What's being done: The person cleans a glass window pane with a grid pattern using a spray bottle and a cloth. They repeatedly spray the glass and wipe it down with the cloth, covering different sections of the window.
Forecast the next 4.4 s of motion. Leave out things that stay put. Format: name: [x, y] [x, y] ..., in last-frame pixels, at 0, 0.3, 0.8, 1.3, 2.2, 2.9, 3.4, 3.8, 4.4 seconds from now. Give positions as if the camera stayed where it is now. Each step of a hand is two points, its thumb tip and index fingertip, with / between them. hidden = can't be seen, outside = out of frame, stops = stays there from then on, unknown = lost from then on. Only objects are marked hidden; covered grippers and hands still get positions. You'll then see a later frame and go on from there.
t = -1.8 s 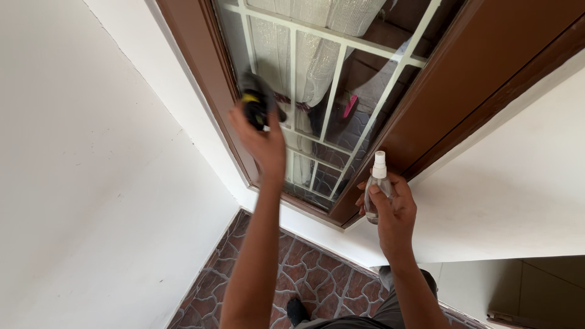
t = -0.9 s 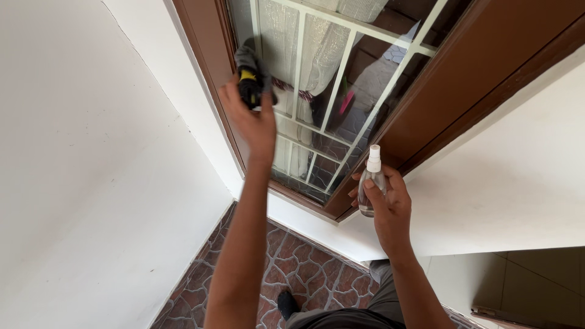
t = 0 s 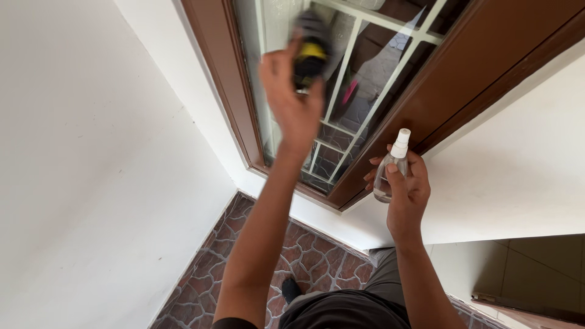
gray, black and yellow cleaning cloth: [310, 51] [370, 131] [270, 99] [312, 133] [297, 95] [271, 65] [365, 104] [285, 78] [381, 124]
clear spray bottle with white nozzle: [391, 169] [399, 168] [382, 177] [377, 176] [383, 168] [399, 174] stops
left hand: [312, 76]/[297, 38] [364, 147]/[369, 113] [280, 112]/[262, 96] [322, 141]/[307, 131] [303, 113]/[287, 89] [278, 83]/[261, 57] [350, 121]/[357, 86] [287, 95]/[280, 69] [363, 140]/[366, 108]
right hand: [392, 164]/[392, 148] [401, 165]/[399, 150] [379, 173]/[379, 161] [376, 173]/[376, 163] [389, 166]/[378, 148] [413, 167]/[394, 153] stops

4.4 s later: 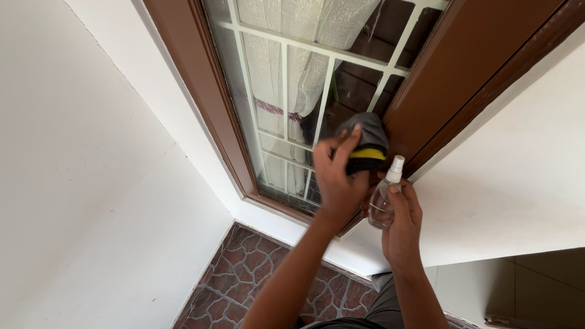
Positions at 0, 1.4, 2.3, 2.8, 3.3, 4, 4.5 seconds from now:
gray, black and yellow cleaning cloth: [365, 146] [289, 192] [269, 159] [287, 183] [313, 141] [360, 147] [305, 191]
clear spray bottle with white nozzle: [387, 195] [333, 206] [367, 194] [373, 193] [388, 194] stops
left hand: [349, 162]/[348, 131] [298, 195]/[281, 190] [280, 157]/[265, 155] [293, 177]/[278, 178] [324, 150]/[304, 138] [366, 163]/[345, 138] [316, 194]/[301, 189]
right hand: [395, 186]/[381, 175] [336, 189]/[325, 208] [359, 197]/[361, 185] [357, 209]/[369, 186] [370, 207]/[382, 183] stops

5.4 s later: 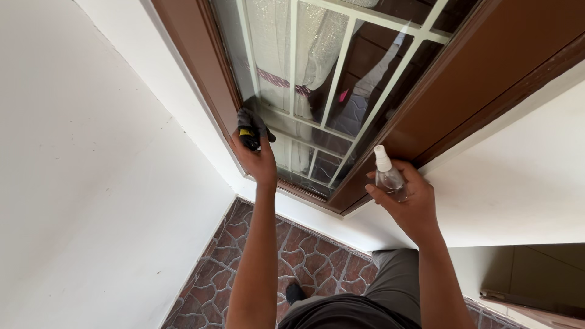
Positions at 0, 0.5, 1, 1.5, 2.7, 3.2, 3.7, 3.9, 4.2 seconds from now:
gray, black and yellow cleaning cloth: [250, 130] [359, 144] [240, 99] [359, 148] [273, 104] [347, 132] [258, 124] [247, 124] [316, 155]
clear spray bottle with white nozzle: [388, 175] [394, 181] [398, 183] [400, 183] [397, 184] [397, 181] [394, 184] stops
left hand: [263, 134]/[244, 127] [356, 158]/[349, 132] [255, 108]/[232, 97] [357, 162]/[352, 134] [281, 120]/[261, 90] [345, 154]/[334, 118] [265, 132]/[244, 118] [260, 129]/[237, 122] [326, 162]/[310, 143]
right hand: [370, 188]/[378, 166] [378, 191]/[379, 170] [382, 192]/[382, 174] [387, 192]/[386, 174] [383, 192]/[382, 175] [382, 190]/[382, 173] [379, 195]/[379, 175] stops

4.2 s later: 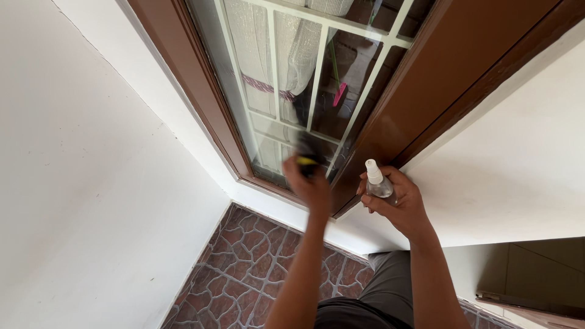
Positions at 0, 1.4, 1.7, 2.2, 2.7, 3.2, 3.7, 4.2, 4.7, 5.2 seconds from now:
gray, black and yellow cleaning cloth: [308, 158] [243, 142] [272, 153] [332, 175] [253, 128] [280, 113] [326, 128] [248, 79] outside [402, 15]
clear spray bottle with white nozzle: [378, 185] [368, 180] [369, 184] [370, 190] [369, 196] [383, 162] [381, 142] [377, 8] [394, 131] outside
left hand: [318, 165]/[301, 146] [255, 145]/[238, 137] [283, 159]/[265, 150] [332, 189]/[328, 166] [263, 137]/[241, 126] [282, 129]/[268, 96] [333, 141]/[335, 99] [258, 97]/[235, 64] [226, 6]/outside [350, 53]/outside
right hand: [364, 196]/[364, 177] [350, 189]/[357, 167] [350, 193]/[357, 172] [354, 201]/[360, 182] [356, 203]/[356, 181] [376, 165]/[366, 140] [431, 86]/[356, 126] outside [370, 162]/[393, 119] [553, 75]/outside

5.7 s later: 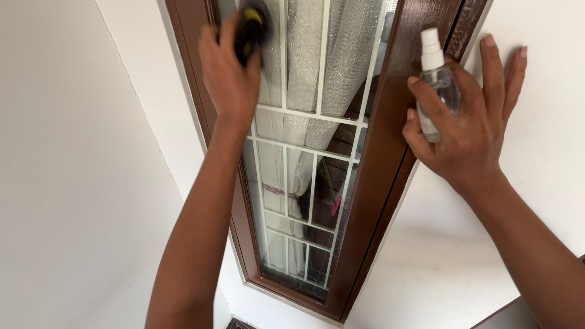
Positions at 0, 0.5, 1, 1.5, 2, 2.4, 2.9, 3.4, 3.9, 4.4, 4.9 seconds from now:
gray, black and yellow cleaning cloth: [252, 27] [306, 123] [306, 25] [270, 68] [311, 25] [287, 39] [349, 95] outside [341, 152] outside [338, 153]
clear spray bottle with white nozzle: [437, 89] [442, 77] [433, 84] [433, 21] [421, 16] [440, 8] [449, 19] [444, 19] [448, 12] [449, 9] [454, 12]
left hand: [254, 52]/[236, 12] [289, 118]/[318, 105] [288, 47]/[306, 16] [266, 85]/[263, 58] [295, 53]/[311, 6] [266, 46]/[296, 24] [330, 98]/[347, 76] outside [312, 142]/[356, 145] outside [319, 135]/[365, 142]
right hand: [414, 113]/[415, 87] [421, 107]/[421, 78] [414, 110]/[413, 83] [413, 61]/[413, 27] [405, 45]/[400, 15] [424, 31]/[421, 3] [427, 42]/[427, 11] [419, 47]/[422, 12] [428, 36]/[429, 7] [430, 36]/outside [430, 40]/outside

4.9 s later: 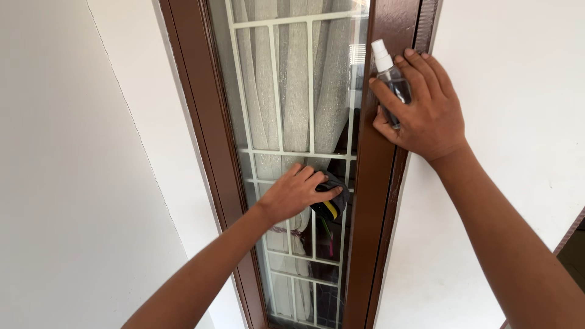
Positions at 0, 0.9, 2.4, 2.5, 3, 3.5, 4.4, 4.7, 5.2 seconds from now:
gray, black and yellow cleaning cloth: [329, 196] [344, 100] [331, 91] [315, 35] [345, 134] [322, 5] [342, 81] [240, 64] [339, 129]
clear spray bottle with white nozzle: [390, 85] [389, 81] [397, 80] [398, 79] [400, 79] [400, 77] [380, 87] stops
left hand: [311, 183]/[350, 183] [319, 117]/[346, 82] [307, 95]/[339, 79] [299, 62]/[307, 25] [320, 144]/[350, 121] [314, 37]/outside [320, 96]/[343, 64] [241, 92]/[237, 56] [310, 135]/[340, 114]
right hand: [380, 103]/[376, 79] [380, 101]/[374, 75] [385, 100]/[382, 73] [386, 99]/[383, 73] [386, 100]/[384, 72] [386, 99]/[384, 71] [373, 107]/[365, 87] [375, 103]/[371, 81] [372, 105]/[368, 81]

